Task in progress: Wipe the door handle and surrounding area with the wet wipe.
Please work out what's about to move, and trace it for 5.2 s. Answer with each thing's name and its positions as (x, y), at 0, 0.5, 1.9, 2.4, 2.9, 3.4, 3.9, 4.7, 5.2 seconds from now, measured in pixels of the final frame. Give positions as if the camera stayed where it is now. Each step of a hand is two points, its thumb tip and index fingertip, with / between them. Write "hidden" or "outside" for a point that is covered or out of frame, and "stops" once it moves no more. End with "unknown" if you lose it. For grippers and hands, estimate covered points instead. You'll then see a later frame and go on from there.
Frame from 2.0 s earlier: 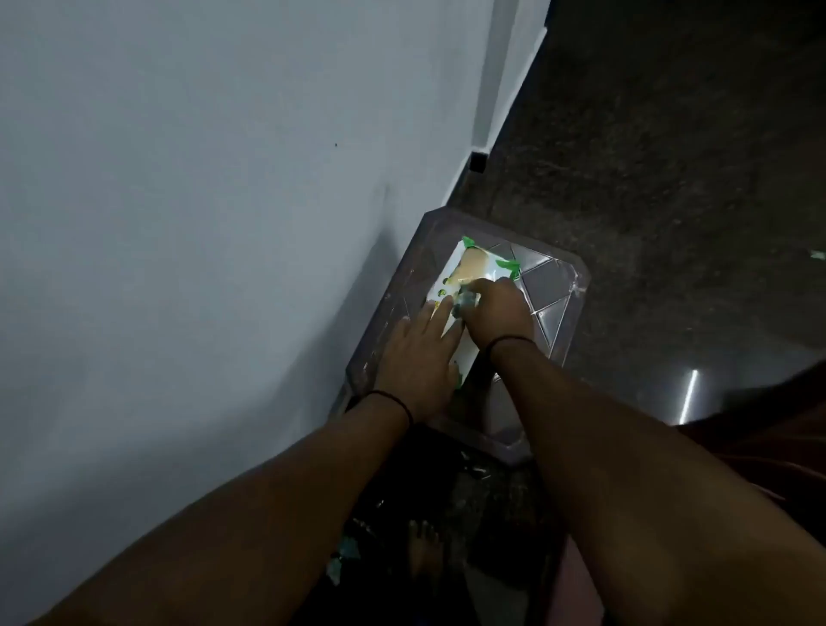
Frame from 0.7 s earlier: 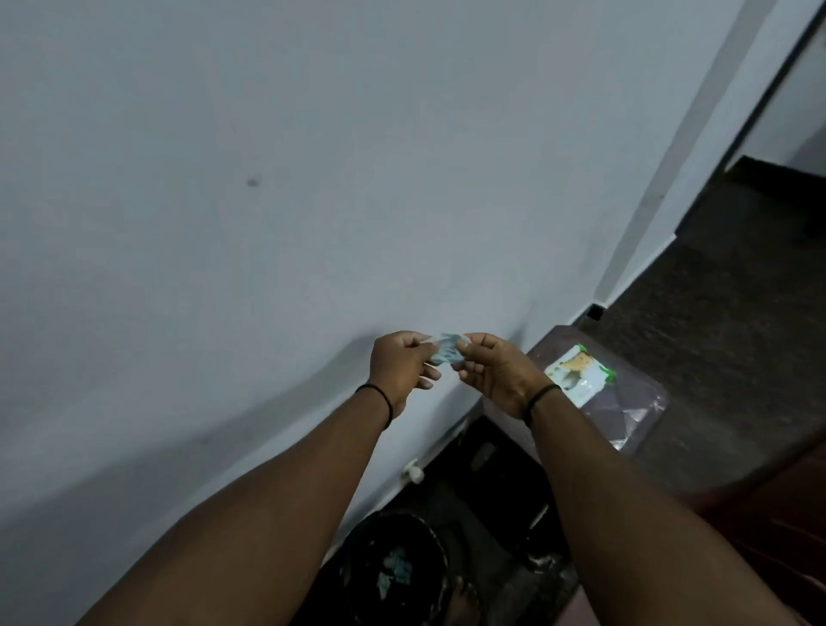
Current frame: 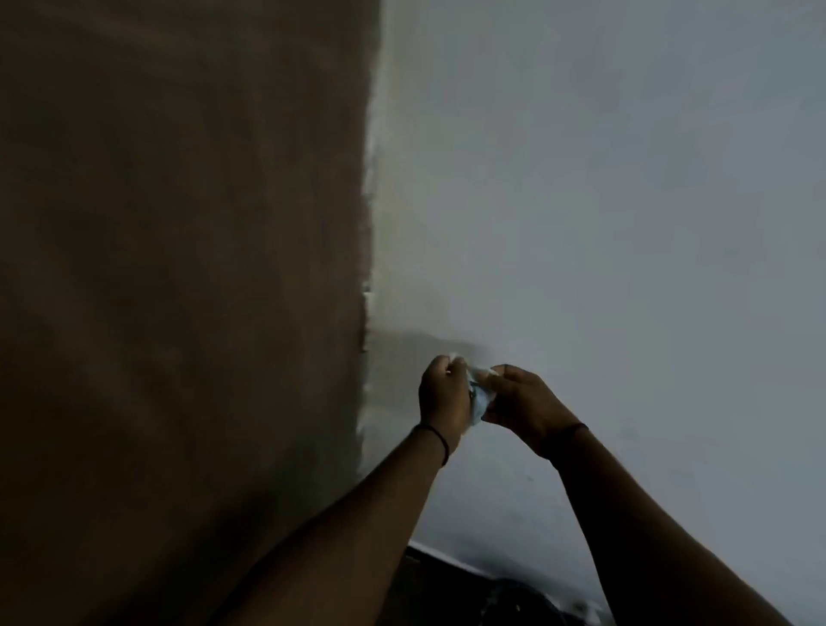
light blue wet wipe: (478, 391) (280, 489) hidden hidden hidden hidden hidden hidden hidden
left hand: (455, 361)/(458, 380) (285, 482)/(280, 525) unknown
right hand: (473, 374)/(479, 382) (281, 478)/(295, 480) unknown

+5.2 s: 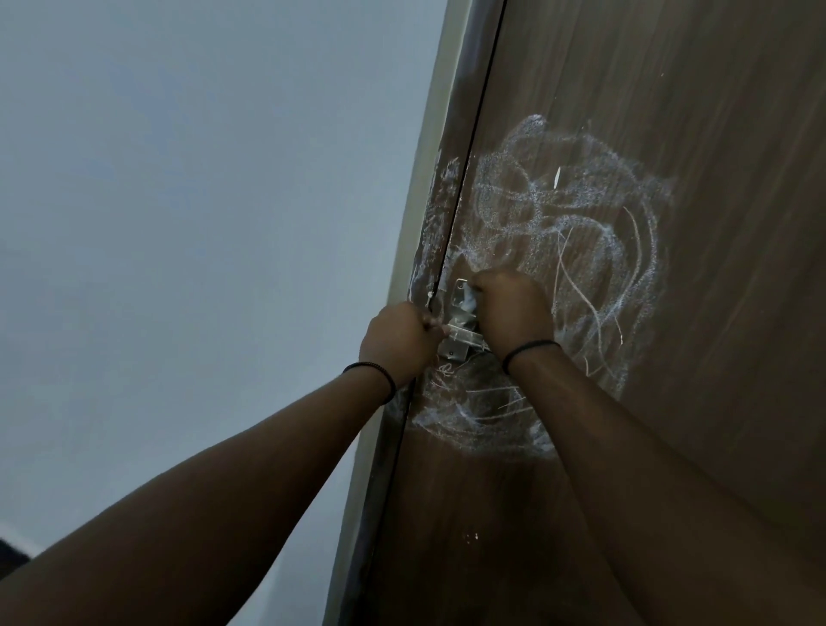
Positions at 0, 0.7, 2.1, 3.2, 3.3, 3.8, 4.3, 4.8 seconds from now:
light blue wet wipe: (466, 298) (474, 295) (472, 294) (456, 287) (456, 287) (454, 286) (472, 303) (474, 305)
left hand: (448, 323)/(441, 345) (451, 293)/(461, 291) (427, 300)/(441, 300) (434, 297)/(446, 306) (438, 300)/(449, 306) (438, 292)/(452, 288) (443, 291)/(459, 274) (457, 298)/(463, 294)
right hand: (481, 294)/(472, 302) (485, 296)/(480, 292) (482, 295)/(480, 290) (480, 288)/(469, 292) (464, 284)/(455, 290) (475, 276)/(466, 283) (487, 306)/(482, 304) (497, 305)/(481, 308)

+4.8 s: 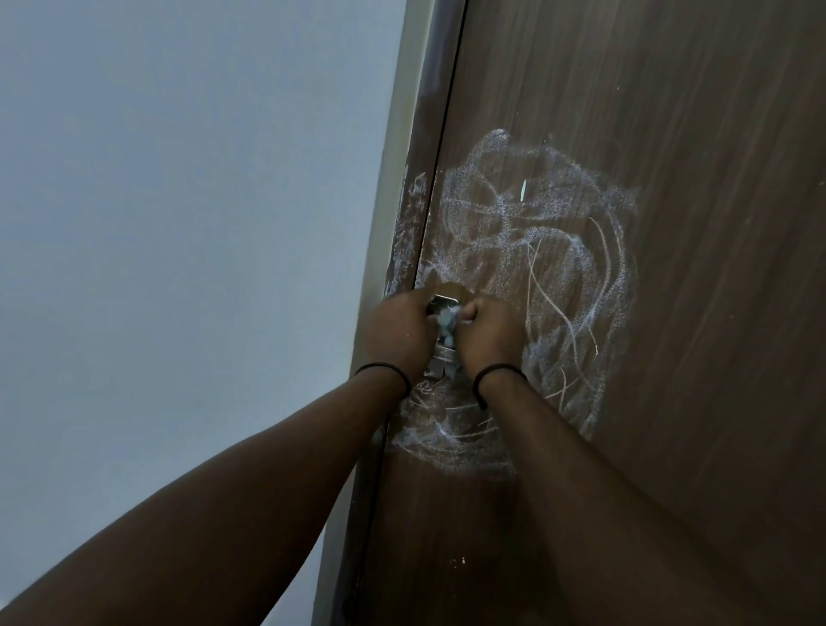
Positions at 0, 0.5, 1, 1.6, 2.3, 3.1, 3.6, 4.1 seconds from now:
light blue wet wipe: (448, 320) (447, 327) (421, 293) (446, 296) (425, 301) (436, 293) (429, 293) (422, 321)
left hand: (430, 314)/(436, 309) (418, 306)/(434, 309) (399, 305)/(409, 299) (438, 283)/(439, 290) (426, 295)/(432, 278) (426, 287)/(431, 291) (420, 292)/(427, 305) (413, 318)/(419, 333)
right hand: (471, 320)/(455, 323) (473, 314)/(456, 319) (441, 286)/(433, 282) (457, 289)/(453, 277) (435, 293)/(421, 297) (452, 311)/(455, 316) stops

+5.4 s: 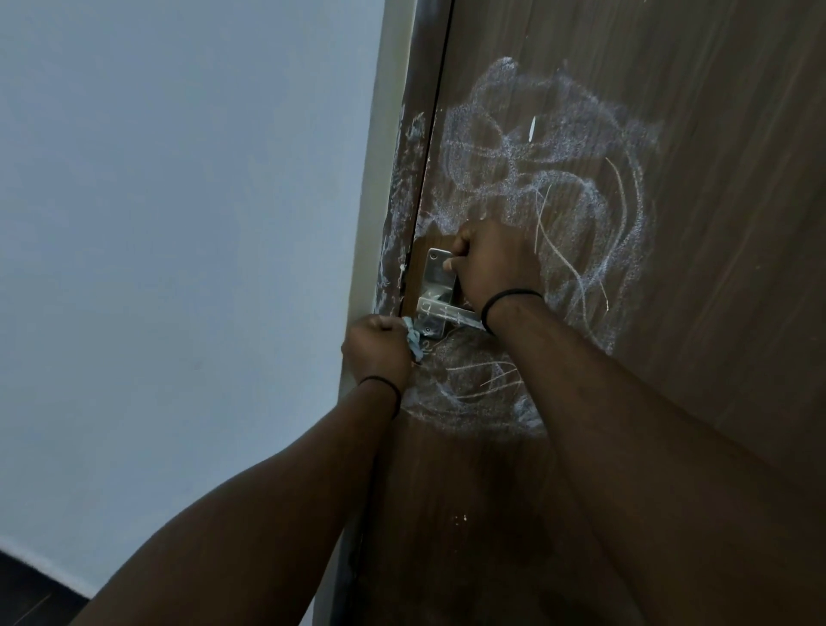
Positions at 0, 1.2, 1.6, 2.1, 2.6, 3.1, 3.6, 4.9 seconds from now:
light blue wet wipe: (413, 337) (441, 316) (489, 254) (454, 291) (452, 295) (446, 242) (473, 286) (440, 333)
left hand: (392, 322)/(403, 325) (434, 331)/(438, 337) (398, 287)/(413, 306) (443, 259)/(431, 269) (445, 258)/(428, 263) (431, 252)/(422, 260) (422, 263)/(420, 278) (422, 337)/(423, 350)
right hand: (455, 261)/(454, 265) (449, 346)/(448, 324) (494, 266)/(494, 266) (471, 283)/(464, 291) (472, 271)/(469, 285) (464, 236)/(449, 241) (486, 282)/(475, 280) (448, 336)/(448, 344)

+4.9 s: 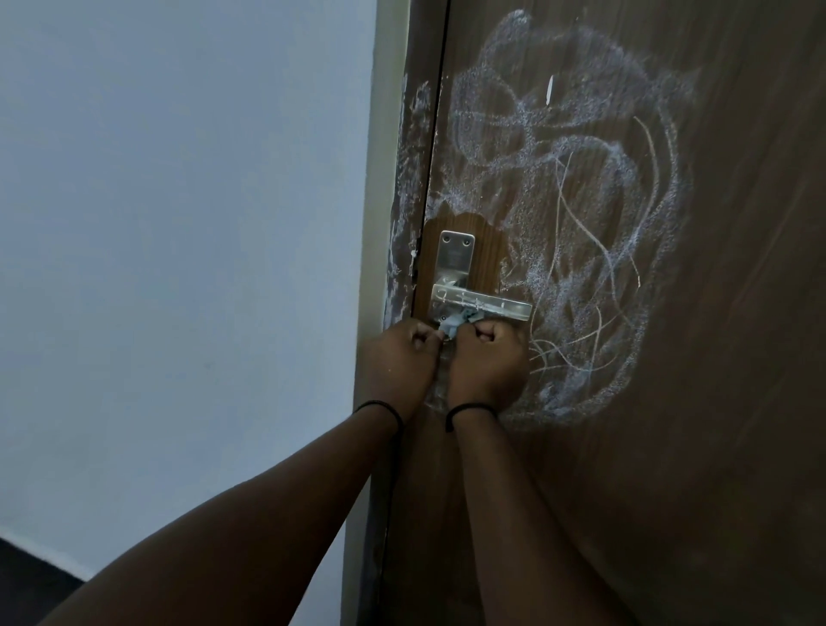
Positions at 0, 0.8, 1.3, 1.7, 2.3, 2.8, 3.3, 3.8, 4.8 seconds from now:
light blue wet wipe: (457, 321) (458, 328) (464, 324) (424, 322) (445, 316) (443, 310) (448, 313) (450, 331) (475, 300)
left hand: (439, 327)/(440, 341) (452, 325)/(457, 351) (421, 330)/(423, 352) (390, 325)/(393, 340) (407, 319)/(414, 331) (406, 308)/(413, 312) (404, 314)/(412, 323) (439, 335)/(449, 342) (429, 298)/(432, 290)
right hand: (465, 324)/(466, 333) (470, 335)/(470, 334) (466, 331)/(466, 341) (424, 325)/(421, 340) (449, 320)/(450, 337) (452, 312)/(452, 338) (454, 313)/(454, 339) (444, 347)/(457, 358) (489, 313)/(494, 309)

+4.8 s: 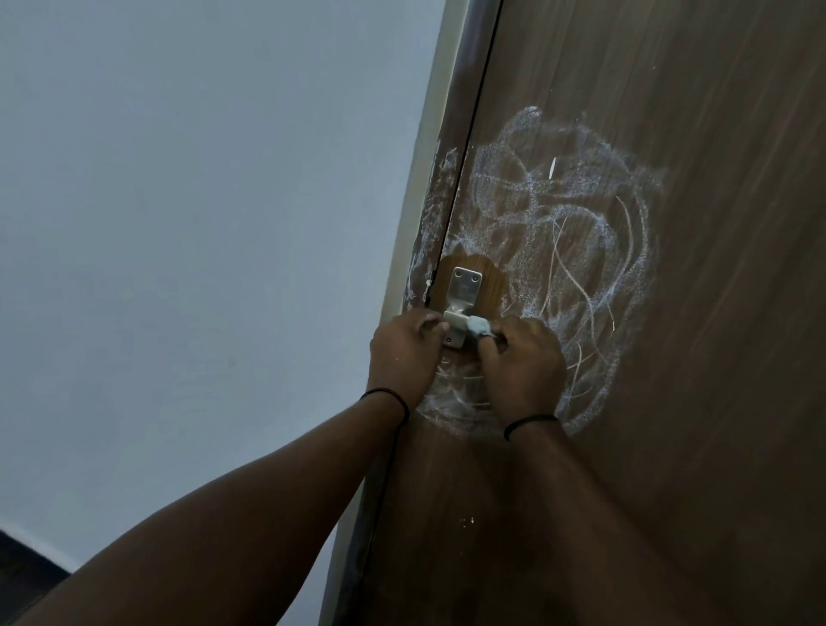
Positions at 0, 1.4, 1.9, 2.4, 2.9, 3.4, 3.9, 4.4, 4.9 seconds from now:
light blue wet wipe: (479, 327) (511, 350) (481, 321) (453, 299) (448, 304) stops
left hand: (441, 321)/(443, 315) (452, 317)/(446, 312) (452, 318)/(447, 322) (452, 322)/(440, 331) (450, 323)/(439, 332) (447, 324)/(436, 331) (450, 321)/(442, 323) stops
right hand: (489, 339)/(493, 336) (522, 357)/(509, 340) (492, 313)/(485, 313) (475, 307)/(459, 319) (467, 302)/(451, 303) (467, 310)/(456, 308) (476, 306)/(455, 305) (475, 315)/(462, 314) (467, 315)/(458, 311)

